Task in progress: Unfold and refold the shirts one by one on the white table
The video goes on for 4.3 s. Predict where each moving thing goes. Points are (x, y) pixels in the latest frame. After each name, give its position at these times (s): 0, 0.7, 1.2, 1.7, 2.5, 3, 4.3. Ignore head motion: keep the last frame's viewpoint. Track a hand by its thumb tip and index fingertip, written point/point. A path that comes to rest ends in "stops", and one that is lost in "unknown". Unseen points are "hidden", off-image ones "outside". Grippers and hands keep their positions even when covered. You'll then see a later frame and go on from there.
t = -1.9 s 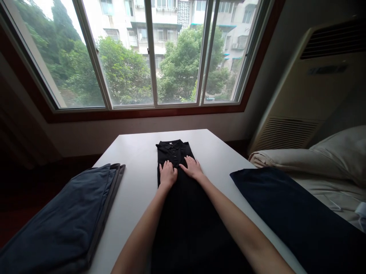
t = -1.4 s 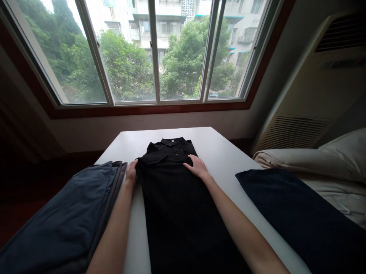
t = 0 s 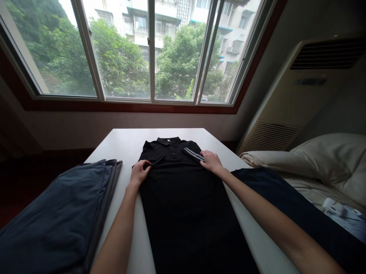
black polo shirt with striped sleeve: (183, 202) (183, 197) (184, 195) (182, 193) (196, 212) (201, 233) (183, 201)
left hand: (150, 166)/(151, 165) (148, 164)/(150, 163) (154, 163)/(153, 160) (123, 155)/(119, 150) outside/(209, 266) outside (127, 156)/(122, 158)
right hand: (202, 161)/(201, 157) (221, 156)/(225, 151) (217, 157)/(217, 155) (218, 155)/(220, 153) (204, 215)/(198, 205) outside (249, 245)/(245, 247)

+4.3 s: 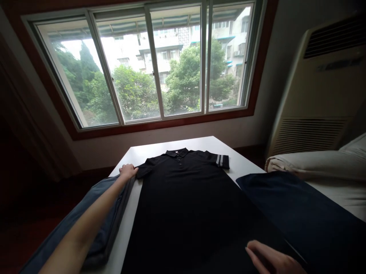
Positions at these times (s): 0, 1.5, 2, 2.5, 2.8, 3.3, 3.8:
black polo shirt with striped sleeve: (190, 209) (192, 208) (186, 201) (185, 199) (185, 199) (183, 200) (180, 201)
left hand: (138, 168)/(134, 170) (158, 174)/(158, 172) stops
right hand: (246, 248)/(244, 252) (220, 163)/(225, 166) (215, 158)/(218, 159) (209, 152)/(211, 152) (202, 160)/(201, 157) (200, 167)/(198, 166) (196, 175)/(194, 172)

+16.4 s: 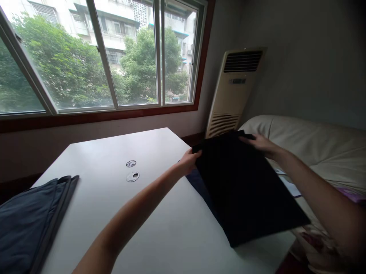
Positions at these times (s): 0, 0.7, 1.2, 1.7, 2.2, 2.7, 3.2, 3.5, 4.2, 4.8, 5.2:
black polo shirt with striped sleeve: (243, 186) (211, 176) (207, 171) stops
blue-gray polo shirt with white trim: (31, 221) (31, 221) (31, 221) outside (72, 247) (142, 209) (137, 193) (127, 158) (114, 201) (134, 199) (134, 200)
left hand: (206, 152)/(203, 149) (159, 198)/(157, 181) (24, 259)/(11, 269) outside/(7, 257) (111, 245)/(117, 231) (95, 199)/(89, 184) (109, 171)/(111, 164) (105, 140)/(106, 138) outside (123, 172)/(124, 165) (75, 186)/(80, 184)
right hand: (240, 137)/(236, 139) (194, 166)/(194, 156) (122, 187)/(121, 181) (71, 209)/(75, 198) (73, 195)/(81, 192) (139, 173)/(144, 165) (143, 158)/(141, 156) (142, 134)/(140, 135) (162, 238)/(157, 241) (134, 169)/(131, 165) (170, 159)/(167, 157)

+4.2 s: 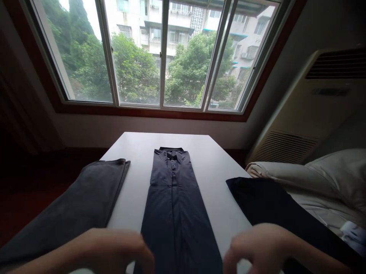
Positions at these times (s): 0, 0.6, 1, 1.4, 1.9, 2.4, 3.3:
blue-gray polo shirt with white trim: (176, 209) (176, 205) (176, 206) (175, 206) (175, 203) (176, 201) (179, 194)
left hand: outside (169, 173)/(170, 166) (130, 172)/(132, 171) (157, 167)/(151, 161) (120, 157)/(121, 151) (170, 165)/(166, 159) (175, 157)/(170, 153)
right hand: outside (179, 173)/(176, 168) (218, 174)/(214, 171) (192, 168)/(193, 161) (230, 166)/(229, 159) unknown

